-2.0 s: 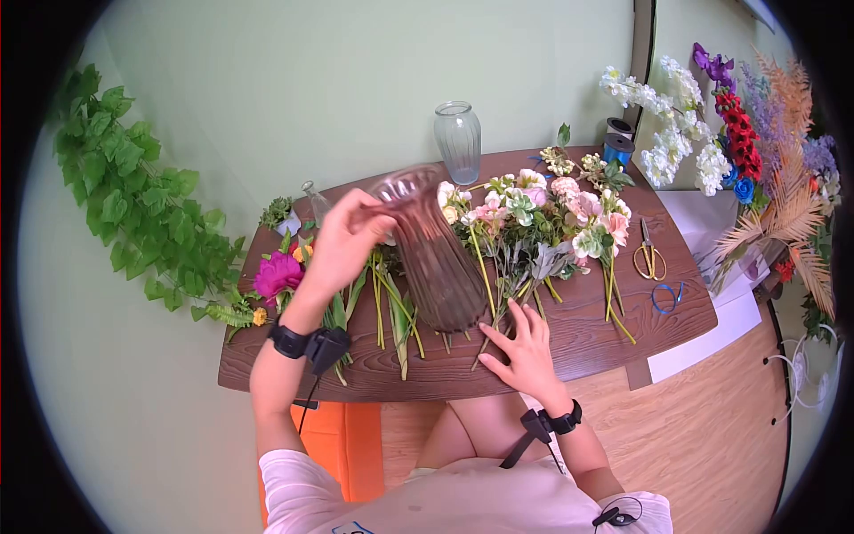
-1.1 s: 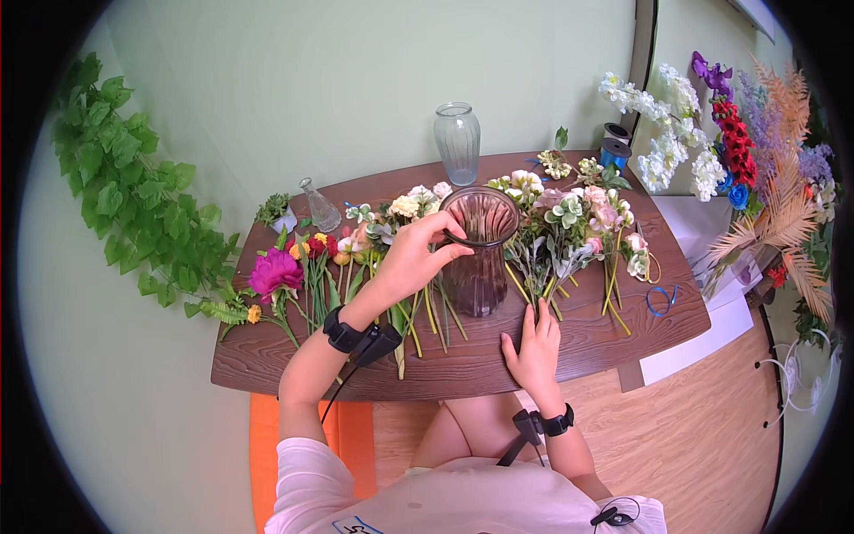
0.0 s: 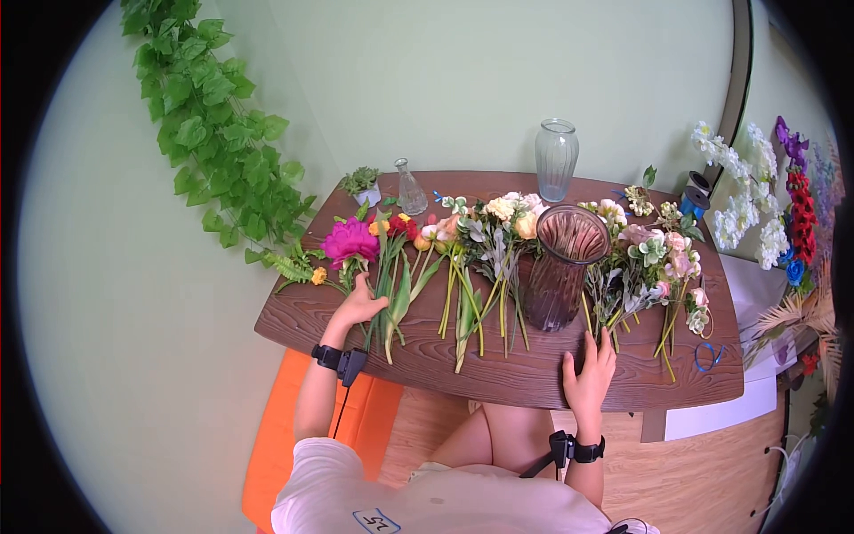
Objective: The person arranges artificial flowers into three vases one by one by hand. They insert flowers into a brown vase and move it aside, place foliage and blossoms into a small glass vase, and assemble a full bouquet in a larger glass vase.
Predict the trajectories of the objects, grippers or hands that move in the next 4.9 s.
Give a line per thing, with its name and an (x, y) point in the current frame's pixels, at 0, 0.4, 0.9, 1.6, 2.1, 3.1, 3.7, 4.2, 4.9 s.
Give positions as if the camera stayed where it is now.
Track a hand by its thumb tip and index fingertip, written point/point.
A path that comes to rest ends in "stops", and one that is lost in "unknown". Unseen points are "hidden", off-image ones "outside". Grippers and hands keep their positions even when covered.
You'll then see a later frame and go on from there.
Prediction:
red and yellow carnation bunch: (386, 267) (357, 268) (360, 273) (369, 264) stops
white bud flower bunch: (450, 280) (450, 280) (450, 280) (450, 280) (444, 269) (383, 262) stops
left hand: (388, 300)/(363, 273) (360, 292)/(346, 270) (359, 303)/(342, 278) (447, 303)/(442, 279) (456, 281)/(449, 275) (377, 283)/(365, 260) (407, 305)/(393, 284) (422, 298)/(418, 273) (457, 279)/(442, 279)

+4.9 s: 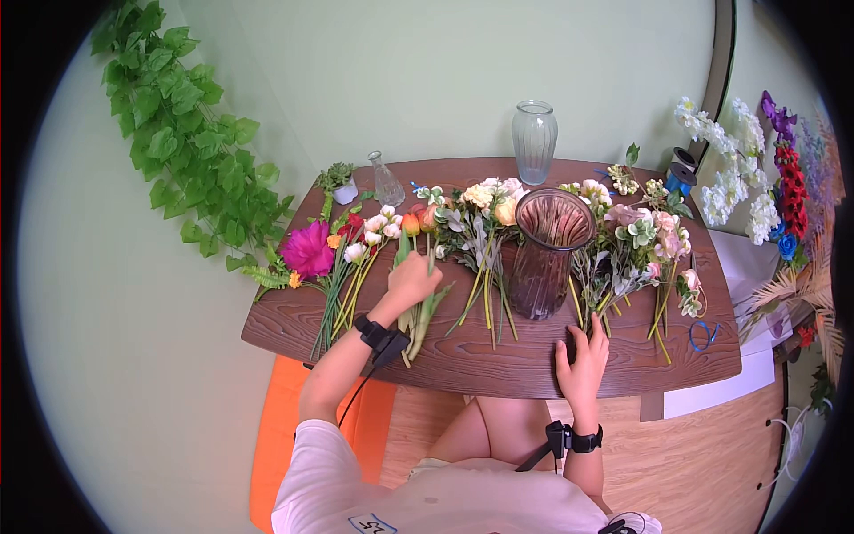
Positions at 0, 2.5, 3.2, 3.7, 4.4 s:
dusky pink tulip: hidden (345, 166) (514, 124) (531, 198) (527, 193)
left hand: (438, 272)/(424, 273) (322, 139)/(340, 143) (507, 98)/(515, 104) (533, 185)/(536, 191) (527, 174)/(508, 149)

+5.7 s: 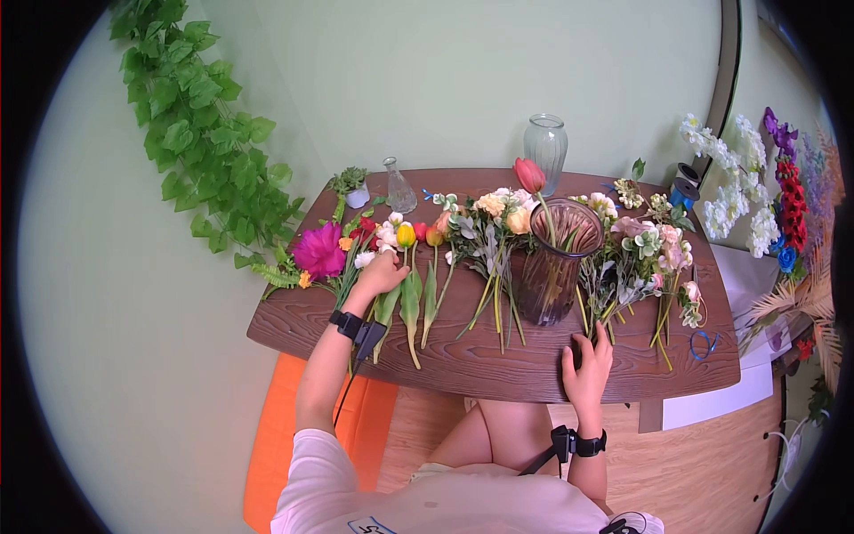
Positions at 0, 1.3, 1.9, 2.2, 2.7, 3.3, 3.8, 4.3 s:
dusky pink tulip: (546, 211) (546, 211) (544, 213) (543, 201) (527, 198) (536, 209) (544, 216) (547, 212)
yellow tulip: (408, 278) (594, 316) (720, 187) (677, 172) (605, 210) (596, 219) (596, 220) (594, 202)
left hand: (407, 268)/(396, 264) (585, 307)/(588, 320) (545, 203)/(542, 217) (537, 173)/(550, 186) (516, 171)/(530, 186) (533, 192)/(541, 200) (539, 200)/(540, 197) (441, 232)/(441, 235)
right hand: (571, 352)/(580, 338) (596, 307)/(582, 295) (775, 175)/(757, 158) (709, 148)/(696, 143) (611, 192)/(612, 194) (589, 216)/(590, 211) (591, 216)/(594, 210) (617, 238)/(620, 222)

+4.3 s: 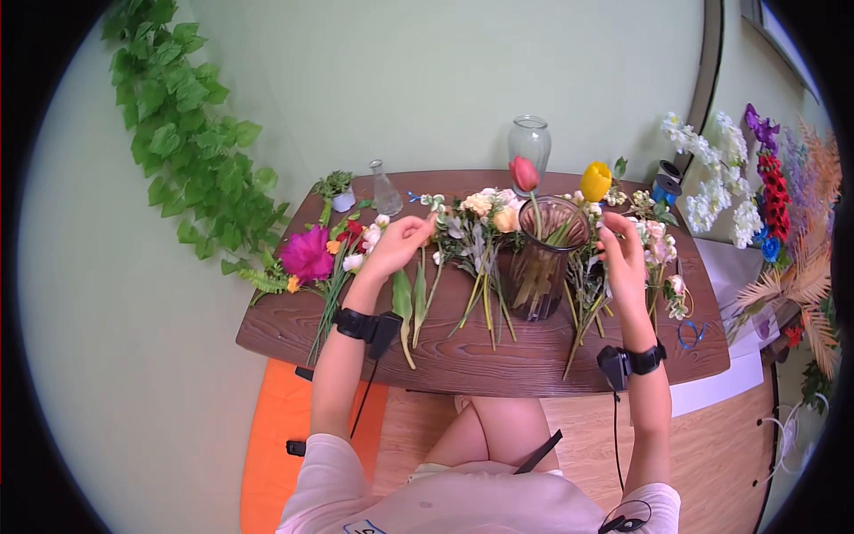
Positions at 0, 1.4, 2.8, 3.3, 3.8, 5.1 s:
dusky pink tulip: (535, 208) (535, 208) (536, 220) (526, 204) (532, 190) (531, 216)
red tulip: (402, 291) (558, 286) (665, 177) (642, 174) (658, 156) (585, 222)
left hand: (431, 231)/(430, 234) (544, 309)/(530, 297) (528, 207)/(531, 205) (508, 180)/(511, 183) (505, 160)/(509, 165) (514, 198)/(517, 195)
right hand: (603, 232)/(606, 216) (564, 277)/(559, 266) (711, 143)/(693, 147) (662, 137)/(659, 153) (689, 103)/(681, 121) (575, 224)/(582, 215)

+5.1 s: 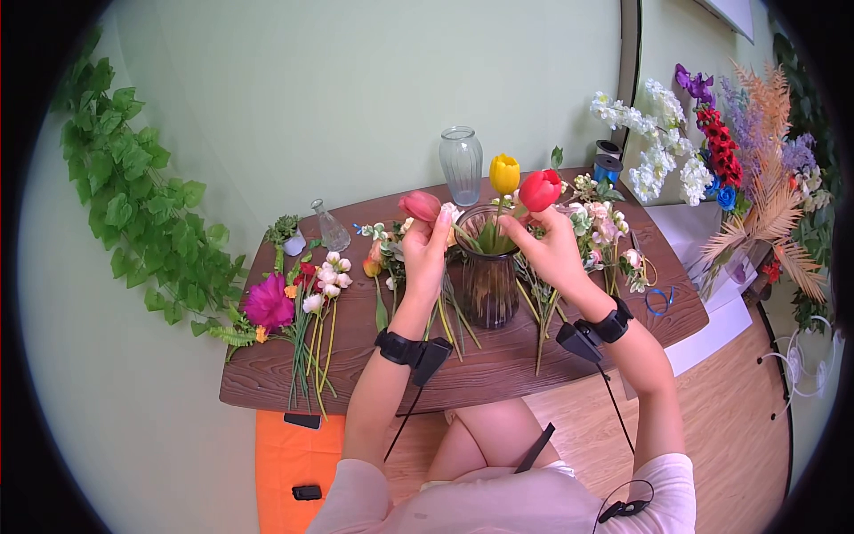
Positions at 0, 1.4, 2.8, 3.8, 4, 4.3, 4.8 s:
dusky pink tulip: (456, 230) (443, 217) (443, 217) (451, 223) stops
orange tulip with leaves: (379, 296) (372, 301) (654, 185) (561, 156) (542, 172) (532, 186) (529, 188)
left hand: (443, 214)/(446, 210) (379, 300)/(368, 304) (500, 253)/(489, 233) (451, 226)/(463, 203) (447, 227)/(455, 198) (449, 230)/(453, 199) (455, 231)/(458, 199)
right hand: (505, 226)/(511, 216) (529, 323)/(525, 315) (699, 171)/(677, 162) (579, 128)/(566, 139) (549, 149)/(542, 162) (533, 172)/(532, 188) (521, 193)/(518, 199)

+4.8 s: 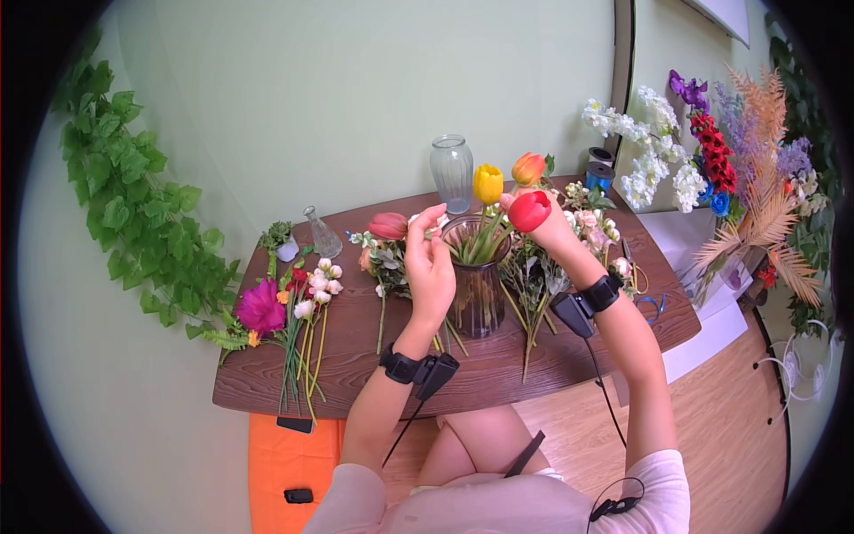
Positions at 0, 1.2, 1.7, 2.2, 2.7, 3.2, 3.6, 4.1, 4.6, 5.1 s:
yellow tulip: (484, 214) (485, 215) (456, 214) (450, 216) (461, 216) stops
red tulip: (510, 230) (509, 228) (508, 223) (518, 210) stops
orange tulip with leaves: (511, 198) (492, 192) stops
orange tulip with bare stem: (383, 310) (383, 310) (383, 310) (383, 310) (383, 310) (383, 310) (365, 297) (379, 274) (575, 276) (541, 178)
left hand: (439, 240)/(441, 209) (477, 211)/(491, 210) (457, 200)/(464, 204) (452, 207)/(456, 206) (460, 215)/(461, 201) (374, 269)/(371, 270) (371, 297)/(365, 302) (384, 309)/(386, 307) (478, 315)/(476, 299) (470, 251)/(468, 239)
right hand: (505, 202)/(503, 208) (509, 250)/(519, 205) (479, 245)/(486, 212) (493, 234)/(483, 210) (497, 239)/(497, 205) (554, 282)/(540, 269) (523, 320)/(510, 325) (503, 339)/(491, 316) (601, 269)/(584, 262) (568, 165)/(557, 160)

